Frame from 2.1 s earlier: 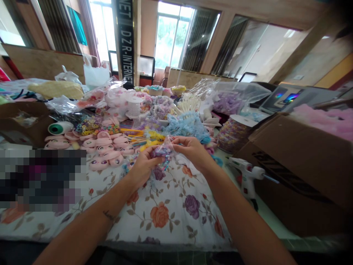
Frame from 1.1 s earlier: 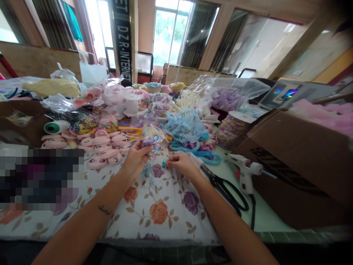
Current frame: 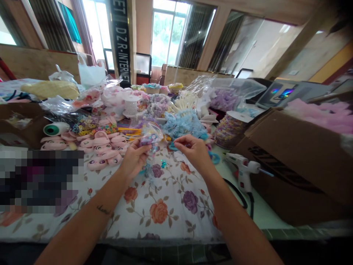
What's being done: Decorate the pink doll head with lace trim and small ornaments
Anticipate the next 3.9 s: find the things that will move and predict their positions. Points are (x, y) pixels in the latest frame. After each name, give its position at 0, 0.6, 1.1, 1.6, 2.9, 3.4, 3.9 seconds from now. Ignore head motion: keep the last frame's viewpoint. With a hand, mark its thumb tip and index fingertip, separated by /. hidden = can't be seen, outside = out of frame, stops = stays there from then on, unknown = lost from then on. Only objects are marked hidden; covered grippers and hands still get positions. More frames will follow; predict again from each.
small clear bag of ornaments: (151, 137) (154, 142) (160, 146) (160, 148) (151, 137) (149, 137) (153, 140)
left hand: (154, 146)/(149, 140) (157, 149)/(152, 142) (162, 154)/(158, 144) (165, 156)/(161, 146) (155, 147)/(150, 140) (151, 144)/(146, 140) (157, 147)/(151, 140)
right hand: (173, 146)/(172, 146) (167, 169)/(168, 170) (174, 140)/(175, 140) (171, 142)/(169, 141) (175, 141)/(175, 144) (167, 167)/(166, 168) (175, 153)/(173, 154)

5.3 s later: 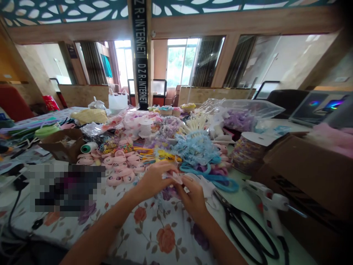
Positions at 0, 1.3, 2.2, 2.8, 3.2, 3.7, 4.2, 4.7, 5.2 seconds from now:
small clear bag of ornaments: (172, 177) (179, 129) (169, 132) hidden hidden hidden hidden hidden hidden
white hot glue gun: (269, 202) (269, 202) (269, 202) (269, 202) (269, 202) (269, 202) (269, 202) (267, 199) (289, 212)
small teal ornament: hidden hidden hidden hidden (171, 179) (174, 184) (175, 186) (171, 181) (167, 178)
left hand: (176, 179)/(180, 171) (176, 131)/(177, 132) (165, 137)/(169, 131) (177, 185)/(180, 182) (172, 181)/(173, 179) (174, 185)/(174, 186) (177, 186)/(175, 188) (173, 180)/(170, 181) (169, 176)/(165, 177)
right hand: (176, 180)/(177, 190) (177, 181)/(173, 182) (188, 173)/(185, 172) (177, 189)/(181, 192) (177, 180)/(179, 187) (175, 183)/(178, 186) (175, 182)/(177, 186) (277, 222)/(283, 219) (262, 212)/(258, 213)

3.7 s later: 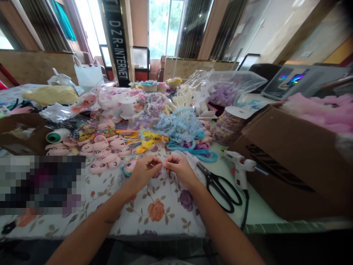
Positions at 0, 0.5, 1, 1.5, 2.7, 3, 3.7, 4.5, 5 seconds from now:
white hot glue gun: (240, 166) (240, 166) (241, 164) (258, 172) (188, 190) (187, 189) (188, 189) (246, 173) (241, 170)
small teal ornament: (162, 163) (163, 166) (159, 162) (155, 160) (160, 165) (160, 164) (161, 165) (159, 164) (156, 162)
left hand: (162, 164)/(162, 165) (165, 166)/(163, 168) (160, 160)/(158, 162) (156, 157)/(153, 158) (160, 162)/(155, 165) (160, 163)/(156, 165) (159, 163)/(156, 166) (159, 162)/(155, 164) (157, 160)/(154, 162)
right hand: (163, 163)/(166, 165) (163, 163)/(165, 165) (246, 180)/(249, 177) (237, 176)/(233, 176) (176, 194)/(173, 202) (176, 193)/(174, 204) (176, 194)/(174, 205) (227, 177)/(225, 179) (229, 172)/(226, 173)

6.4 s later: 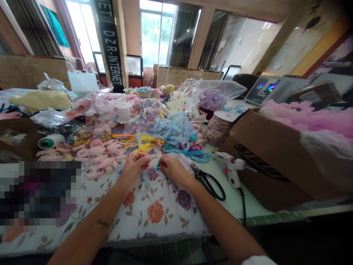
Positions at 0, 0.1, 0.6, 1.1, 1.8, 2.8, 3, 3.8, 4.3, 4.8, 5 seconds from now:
small teal ornament: (149, 158) (150, 157) (150, 157) (150, 158) (154, 159) stops
small teal ornament: (158, 168) (158, 168) (158, 169) (159, 167) (160, 163) (158, 160) stops
left hand: (151, 156)/(148, 158) (151, 156)/(148, 158) (152, 156)/(148, 158) (151, 156)/(148, 158) (152, 156)/(151, 157) (155, 160)/(155, 161) stops
right hand: (162, 166)/(159, 166) (162, 167)/(159, 167) (162, 167)/(158, 167) (161, 169)/(157, 173) (161, 160)/(162, 161) (158, 159)/(160, 161) stops

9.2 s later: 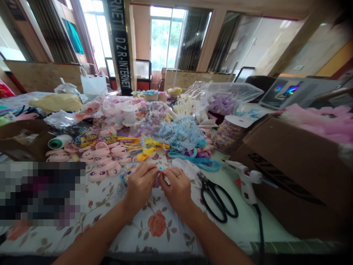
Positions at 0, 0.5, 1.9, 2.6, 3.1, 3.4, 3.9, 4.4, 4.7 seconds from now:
white hot glue gun: (245, 177) (245, 177) (245, 177) (245, 177) (245, 177) (245, 177) (244, 176) (198, 197) (192, 198)
right hand: (163, 173)/(160, 175) (167, 173)/(163, 177) (161, 169)/(161, 173) (162, 167)/(162, 170) (162, 167)/(161, 169) (209, 171)/(208, 168) (239, 185)/(239, 184) (184, 207)/(181, 202) (178, 207)/(176, 209)

